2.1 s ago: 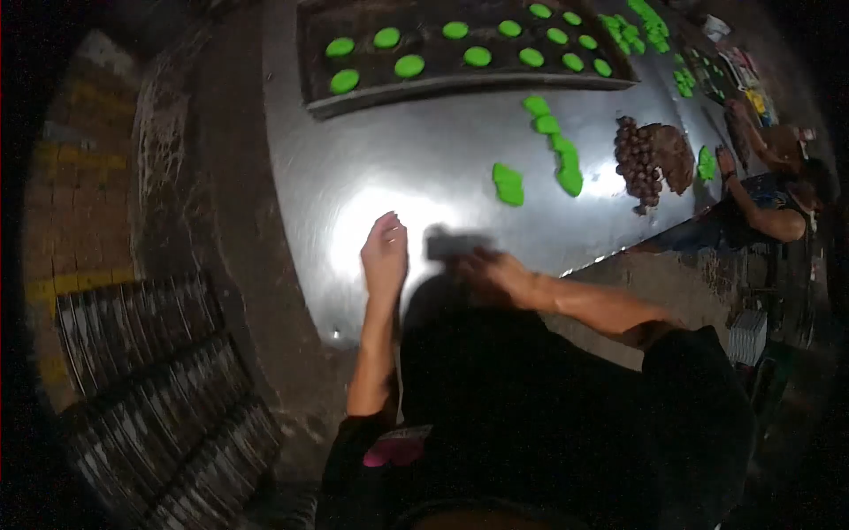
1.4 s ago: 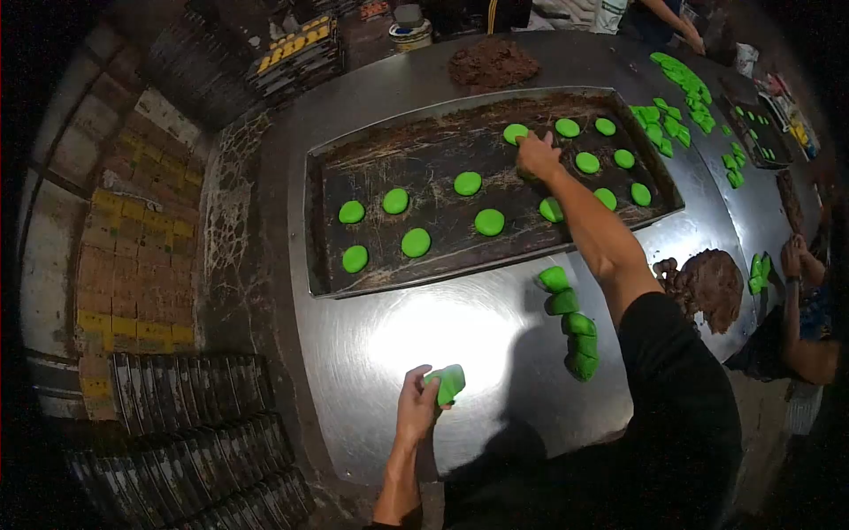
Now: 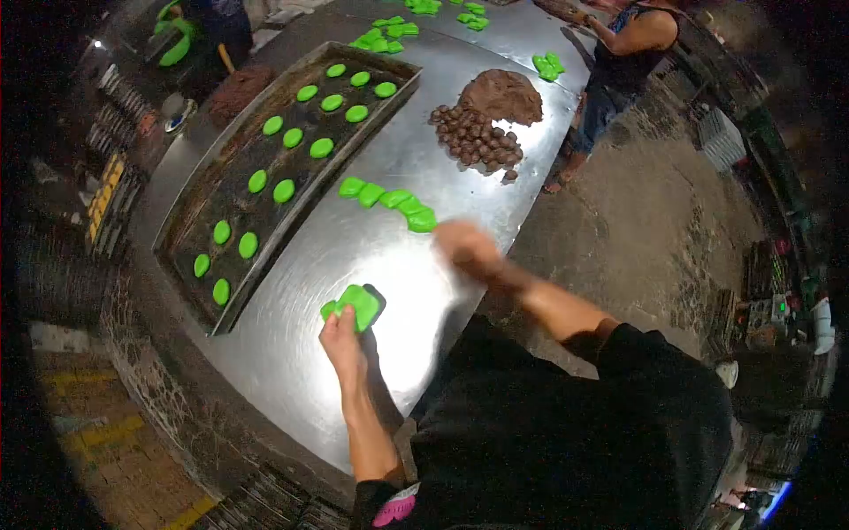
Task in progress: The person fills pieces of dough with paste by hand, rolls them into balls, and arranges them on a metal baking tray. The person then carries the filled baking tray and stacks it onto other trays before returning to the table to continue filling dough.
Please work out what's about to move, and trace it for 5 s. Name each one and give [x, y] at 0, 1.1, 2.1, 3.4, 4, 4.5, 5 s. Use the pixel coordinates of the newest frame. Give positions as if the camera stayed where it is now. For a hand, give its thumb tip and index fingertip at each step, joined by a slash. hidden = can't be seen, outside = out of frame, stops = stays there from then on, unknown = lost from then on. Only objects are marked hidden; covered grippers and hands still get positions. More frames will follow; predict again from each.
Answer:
green dough piece: [358, 306] [327, 345] [313, 296] hidden [400, 377] [259, 195] [238, 165]
green dough piece: hidden hidden hidden [324, 330] [324, 330] [328, 330] [290, 352]
left hand: [348, 309]/[352, 302] [311, 354]/[320, 338] [280, 295]/[313, 287] [340, 488]/[341, 478] [299, 387]/[297, 379] [316, 327]/[312, 318] [283, 355]/[283, 350]
right hand: [441, 243]/[437, 234] [324, 314]/[314, 305] [325, 307]/[313, 297] [337, 381]/[314, 365] [345, 366]/[330, 347] [263, 195]/[264, 183] [223, 236]/[223, 231]

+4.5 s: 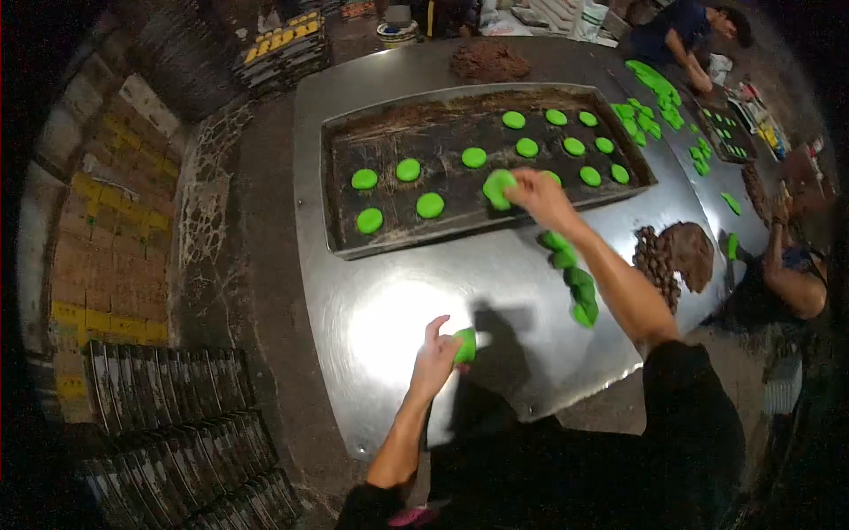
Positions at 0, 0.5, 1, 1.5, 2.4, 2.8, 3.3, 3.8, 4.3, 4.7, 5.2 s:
green dough piece: [499, 187] [464, 127] stops
green dough piece: [463, 346] [417, 338] [477, 375] [471, 369] [492, 347] [440, 385] [473, 391] [474, 357] [474, 416] [470, 444] [451, 285]
left hand: [458, 337]/[454, 323] [411, 338]/[411, 332] [446, 353]/[457, 361] [468, 365]/[471, 357] [479, 337]/[491, 329] [448, 379]/[443, 354] [445, 360]/[472, 361] [435, 326]/[471, 324] [448, 407]/[463, 403] [360, 437]/[367, 429] [512, 301]/[517, 285]
right hand: [507, 192]/[509, 179] [427, 184]/[426, 177] [488, 323]/[483, 350] [644, 334]/[652, 316] [511, 352]/[507, 332] [454, 406]/[446, 400] [475, 381]/[476, 368] [482, 354]/[483, 342] [486, 422]/[480, 417] [460, 417]/[455, 402] [489, 416]/[486, 396]

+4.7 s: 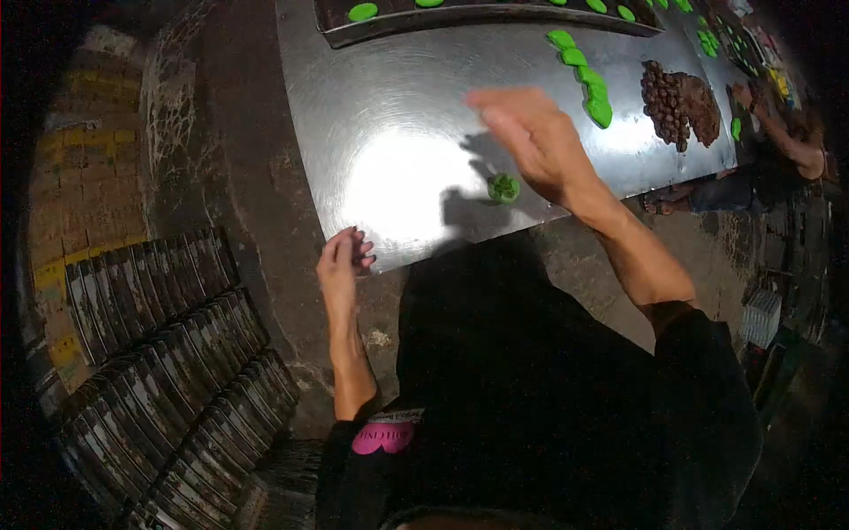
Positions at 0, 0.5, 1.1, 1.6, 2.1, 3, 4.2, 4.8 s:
green dough piece: [503, 188] [464, 24] outside outside stops
green dough piece: [561, 40] [561, 40] [454, 80] [380, 175] [392, 58] [492, 107] [481, 102] [521, 46]
left hand: [349, 234]/[358, 228] [529, 58]/[533, 48] [458, 66]/[441, 65] [372, 167]/[368, 168] [371, 51]/[390, 68] [486, 105]/[483, 106] [477, 125]/[464, 95] [466, 32]/[504, 62]
right hand: [489, 144]/[481, 124] [503, 207]/[499, 184] outside outside [394, 57]/[398, 62] [690, 146]/[699, 143] [495, 134]/[483, 109] [514, 94]/[509, 70]

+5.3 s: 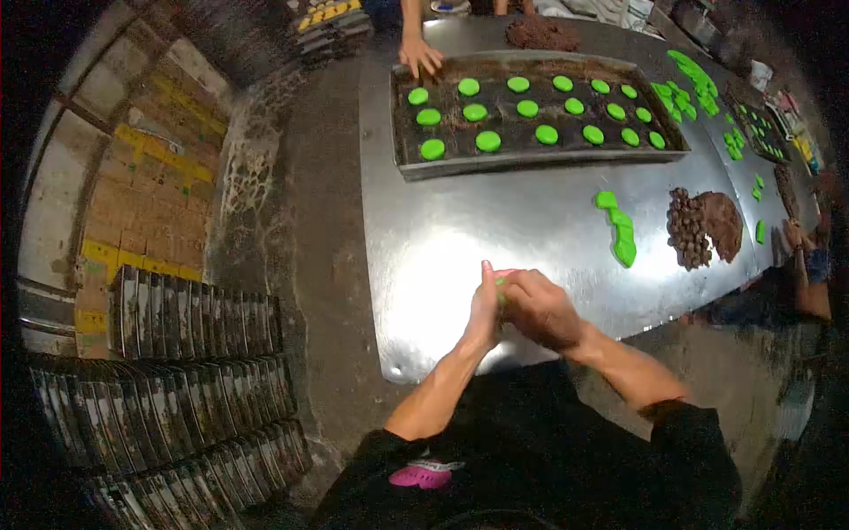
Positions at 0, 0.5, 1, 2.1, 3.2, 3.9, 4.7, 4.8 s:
metal baking tray: [533, 113] [533, 113] [533, 113] [530, 210] [572, 484] [594, 486] [741, 442] [743, 453]
green dough piece: [562, 82] hidden hidden [553, 156] outside outside [744, 474] [744, 483]
green dough piece: [517, 83] [517, 83] [517, 83] [485, 181] [634, 486] [635, 507] [766, 437] [767, 450]
green dough piece: [468, 86] [468, 86] [468, 86] [418, 209] [668, 419] [692, 459] [791, 400] [792, 415]
green dough piece: [501, 289] [508, 331] hidden hidden hidden hidden hidden hidden
left hand: [486, 264]/[519, 275] [364, 360]/[371, 354] [386, 266]/[391, 260] [365, 364]/[345, 329] [693, 339]/[711, 296] [771, 351]/[782, 360] unknown
right hand: [511, 301]/[509, 292] [484, 277]/[484, 245] [464, 308]/[461, 275] [625, 294]/[619, 298] outside outside [736, 511]/[734, 508] [737, 515]/[736, 513]

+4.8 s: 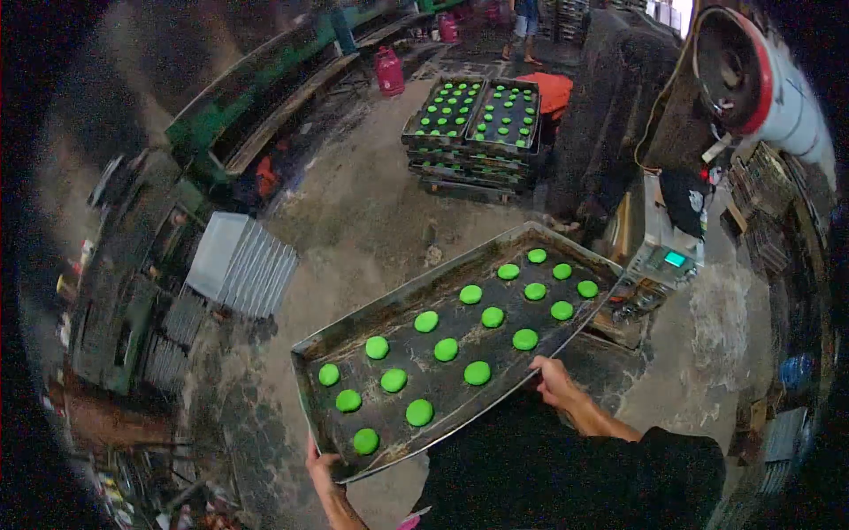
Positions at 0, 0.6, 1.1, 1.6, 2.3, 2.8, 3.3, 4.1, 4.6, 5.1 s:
metal baking tray: [454, 344] [440, 172] [447, 117] [477, 117] [496, 196] [492, 183] [493, 185] [495, 163] [480, 139] [480, 101]
green dough piece: [470, 294] [465, 169] [482, 129] [505, 123] [506, 189] [498, 175] [502, 181] [508, 165] [512, 135] [506, 94]
green dough piece: [426, 321] [424, 144] [443, 94] [476, 98] [470, 165] [469, 151] [471, 155] [479, 138] [480, 118] [479, 84]
green dough piece: [377, 347] [391, 152] [416, 92] [454, 93] hidden hidden hidden [456, 123] [455, 110] [459, 78]
left hand: [331, 450]/[311, 425] [341, 228]/[334, 217] [359, 124]/[360, 119] [406, 112]/[407, 109] [511, 110]/[514, 104] [528, 115]/[533, 112] [518, 111]/[520, 107] [460, 95]/[461, 91] [413, 114]/[413, 115] [421, 92]/[423, 90]
right hand: [533, 361]/[531, 363] [498, 191]/[496, 196] [486, 146]/[481, 149] [498, 147]/[498, 147] [490, 213]/[481, 209] [487, 195]/[478, 193] [492, 191]/[484, 190] [495, 154]/[494, 159] [498, 152]/[500, 154] [490, 108]/[489, 109]

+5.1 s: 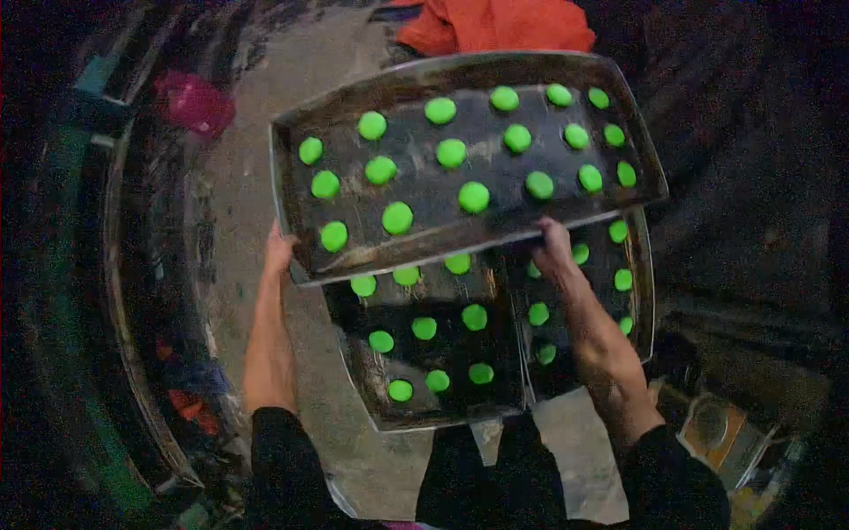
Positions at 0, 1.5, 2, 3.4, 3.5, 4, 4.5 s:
metal baking tray: [462, 159] [478, 142] [473, 132] [365, 117] [368, 116] [332, 97] [332, 97]
green dough piece: [504, 98] [493, 91] [493, 85] [407, 73] [411, 71] [366, 60] [366, 60]
green dough piece: [440, 111] [430, 99] [430, 93] [354, 87] [359, 85] [319, 75] [319, 75]
green dough piece: [373, 126] [365, 114] [367, 108] [315, 100] [320, 98] [274, 94] [274, 94]
left hand: [294, 240]/[289, 213] [286, 227]/[287, 223] [280, 285]/[275, 277] [275, 312]/[283, 309] [259, 331]/[265, 328] [274, 362]/[280, 359] [293, 380]/[307, 361]
right hand: [537, 220]/[535, 224] [492, 261]/[499, 264] [509, 444]/[518, 426] [354, 181]/[356, 188] [361, 180]/[363, 189] [278, 290]/[290, 285] [412, 490]/[411, 490]

